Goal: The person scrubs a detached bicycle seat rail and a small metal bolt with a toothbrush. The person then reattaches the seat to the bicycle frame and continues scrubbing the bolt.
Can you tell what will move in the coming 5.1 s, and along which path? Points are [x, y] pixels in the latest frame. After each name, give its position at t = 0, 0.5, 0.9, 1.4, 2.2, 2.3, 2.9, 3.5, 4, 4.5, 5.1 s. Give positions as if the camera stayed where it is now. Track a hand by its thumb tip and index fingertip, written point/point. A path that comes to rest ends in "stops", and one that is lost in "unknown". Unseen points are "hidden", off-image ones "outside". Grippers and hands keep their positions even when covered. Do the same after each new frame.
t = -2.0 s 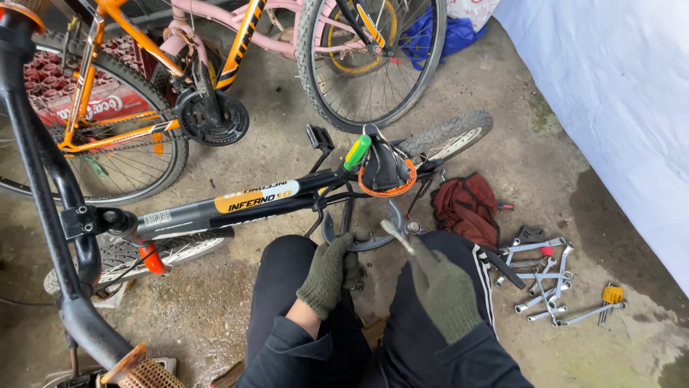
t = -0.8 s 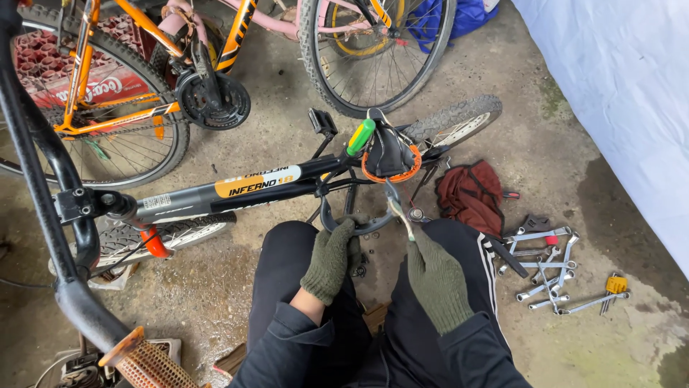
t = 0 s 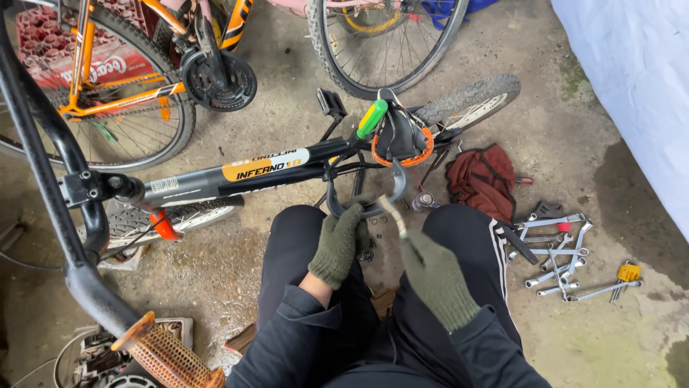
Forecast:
grey U-shaped seat rail: [369, 211] [374, 202] [404, 211] [400, 169] [408, 148] [402, 151] [390, 150] [385, 166] [380, 176] stops
toothbrush: [396, 217] [418, 189] [456, 182] [466, 125] [403, 167] [416, 161] [414, 157] [384, 189] [404, 167] [380, 202] [358, 202]
left hand: [356, 205]/[368, 204] [360, 201]/[380, 189] [382, 210]/[404, 198] [358, 188]/[367, 191] [356, 170]/[372, 161] [362, 172]/[375, 163] [355, 184]/[364, 170] [342, 196]/[351, 185] [345, 197]/[353, 182] [335, 199]/[346, 188] [338, 198]/[354, 193]
right hand: [400, 247]/[405, 231] [423, 222]/[425, 198] [432, 211]/[420, 199] [435, 157]/[435, 165] [410, 204]/[407, 195] [418, 200]/[419, 190] [419, 196]/[421, 179] [398, 223]/[394, 203] [412, 204]/[414, 197] [387, 235]/[385, 230] [360, 253]/[360, 232]

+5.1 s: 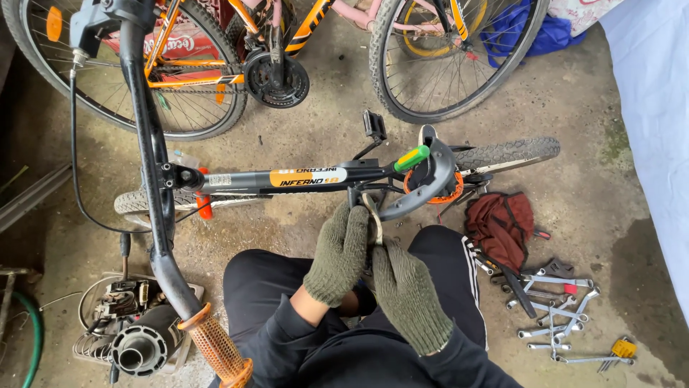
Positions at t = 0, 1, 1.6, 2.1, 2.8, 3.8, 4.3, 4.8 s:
grey U-shaped seat rail: [408, 204] [406, 209] [398, 209] [388, 217] [386, 234] [447, 224] [457, 248] [419, 234]
toothbrush: [377, 220] [375, 233] [398, 222] [424, 200] [425, 189] [514, 208] [526, 225] [461, 242]
left hand: [361, 214]/[376, 212] [347, 209]/[361, 220] [341, 216]/[359, 209] [346, 218]/[356, 218] [357, 219]/[360, 232] [331, 218]/[347, 210] [322, 213]/[359, 198] [342, 235]/[360, 195]
right hand: [368, 267]/[373, 248] [379, 266]/[381, 242] [406, 254]/[409, 251] [431, 222]/[436, 238] [433, 208]/[439, 202] [461, 228]/[457, 219] [475, 245]/[466, 222] [398, 255]/[404, 245]

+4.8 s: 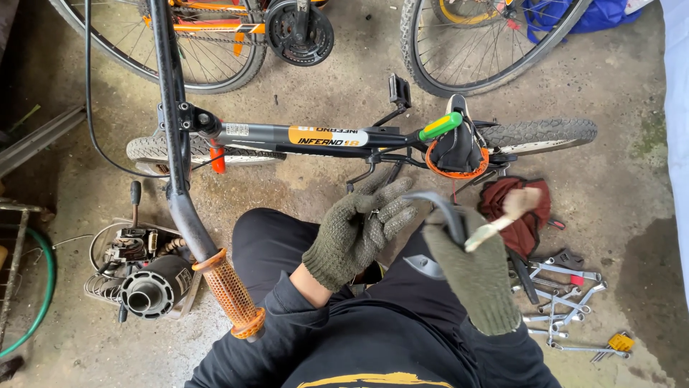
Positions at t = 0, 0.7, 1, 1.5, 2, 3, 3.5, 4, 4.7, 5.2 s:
grey U-shaped seat rail: [450, 213] [398, 216] [397, 219] [404, 215] [395, 215] [410, 215] [426, 209] [424, 204] [388, 198] [385, 196]
toothbrush: [495, 225] [403, 216] [413, 217] [422, 217] [398, 209] [430, 219] [464, 201] [479, 201] [417, 187] [436, 180]
left hand: [373, 206]/[394, 166] [375, 191]/[412, 177] [373, 183]/[419, 179] [349, 178]/[402, 177] [371, 187]/[415, 186] [372, 178]/[381, 199] [387, 196]/[392, 224] [422, 241]/[411, 243] [392, 213]/[389, 243] [382, 205]/[387, 236]
right hand: [426, 233]/[433, 223] [390, 231]/[394, 206] [387, 233]/[402, 207] [396, 228]/[407, 199] [394, 231]/[398, 217] [399, 229]/[411, 196] [426, 221]/[419, 219] [429, 212]/[422, 206] [426, 220]/[431, 205] [439, 217]/[446, 198]

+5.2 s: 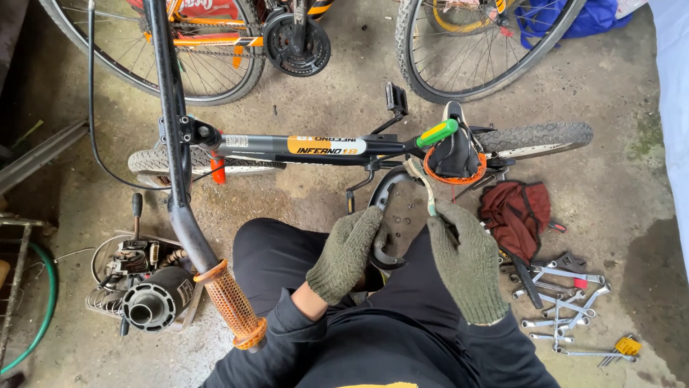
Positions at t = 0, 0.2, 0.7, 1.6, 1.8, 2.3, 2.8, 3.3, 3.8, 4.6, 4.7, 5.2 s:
grey U-shaped seat rail: [378, 205] [381, 205] [381, 207] [368, 212] [374, 210] [369, 209] [360, 202] [360, 225] [362, 229] [361, 225] [358, 225] [351, 219]
toothbrush: [427, 188] [429, 185] [403, 198] [391, 206] [409, 192] [388, 206] [436, 184] [418, 204] [412, 208] [416, 205] stops
left hand: [374, 213]/[381, 244] [376, 213]/[379, 250] [369, 206]/[372, 242] [355, 202]/[369, 236] [359, 207]/[372, 239] [357, 206]/[369, 234] [354, 221]/[363, 203] [354, 219]/[356, 257] [354, 226]/[360, 252] [352, 219]/[354, 259] [349, 222]/[354, 252] [336, 214]/[345, 250]
right hand: [431, 224]/[438, 205] [439, 218]/[451, 190] [414, 236]/[420, 215] [408, 241]/[409, 220] [423, 223]/[435, 203] [398, 240]/[404, 222] [436, 226]/[442, 209] [436, 226]/[436, 209] [436, 232]/[436, 216] [442, 234]/[442, 211] [441, 233]/[442, 214] [441, 236]/[446, 215]

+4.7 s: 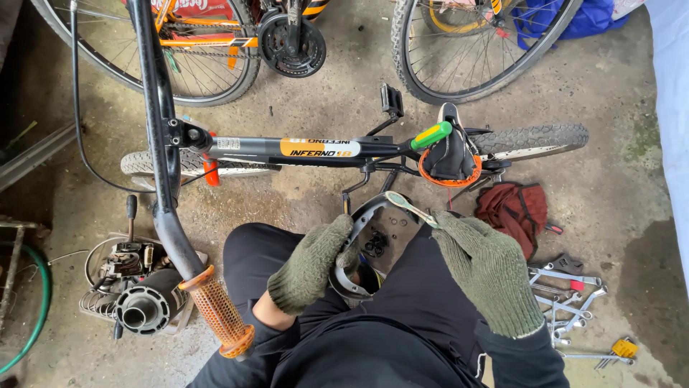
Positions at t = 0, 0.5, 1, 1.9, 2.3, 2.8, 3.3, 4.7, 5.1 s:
grey U-shaped seat rail: [355, 228] [349, 223] [355, 220] [362, 221] [359, 222] [345, 218] [338, 163] [350, 172] [352, 174]
toothbrush: [413, 209] [418, 208] [423, 207] [420, 201] [417, 204] [421, 210] [384, 241] [376, 250] [375, 251]
left hand: [347, 225]/[351, 256] [334, 217]/[342, 254] [345, 216]/[348, 252] [357, 218]/[338, 262] [349, 211]/[338, 253] [333, 217]/[358, 239] [326, 175]/[347, 201] [337, 181]/[351, 213] [338, 184]/[352, 217]
right hand: [439, 238]/[441, 218] [439, 240]/[444, 219] [442, 238]/[447, 218] [449, 229]/[438, 216] [452, 230]/[448, 207] [439, 237]/[442, 218] [410, 265]/[410, 240] [403, 273]/[400, 249] [403, 273]/[400, 249]

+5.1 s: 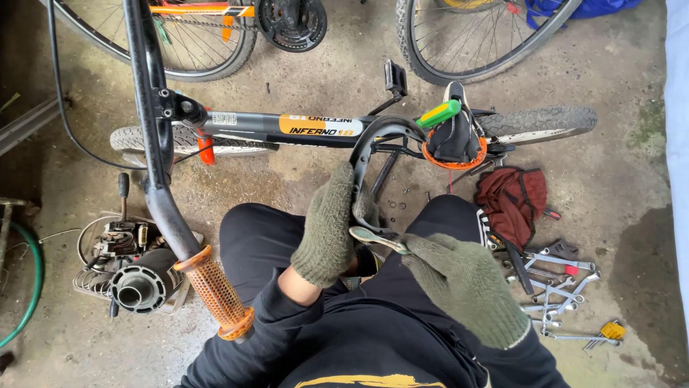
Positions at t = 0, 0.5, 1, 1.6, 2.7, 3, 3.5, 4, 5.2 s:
grey U-shaped seat rail: [360, 160] [339, 153] [334, 150] [348, 155] [353, 163] [328, 161] [343, 168] [377, 205] [370, 214]
toothbrush: [381, 240] [386, 238] [395, 232] [388, 242] [387, 257] [435, 222] [438, 205] [400, 210] [406, 202]
left hand: [344, 170]/[359, 204] [329, 163]/[348, 204] [312, 155]/[329, 194] [319, 156]/[333, 189] [332, 170]/[347, 206] [309, 167]/[322, 209] [325, 180]/[348, 193] [363, 189]/[379, 233] [356, 193]/[373, 231]
right hand: [409, 263]/[407, 238] [416, 265]/[409, 236] [428, 253]/[422, 225] [417, 252]/[417, 231] [420, 266]/[415, 241] [465, 245]/[466, 221] [458, 234]/[462, 214] [418, 242]/[424, 223] [421, 241]/[422, 242]

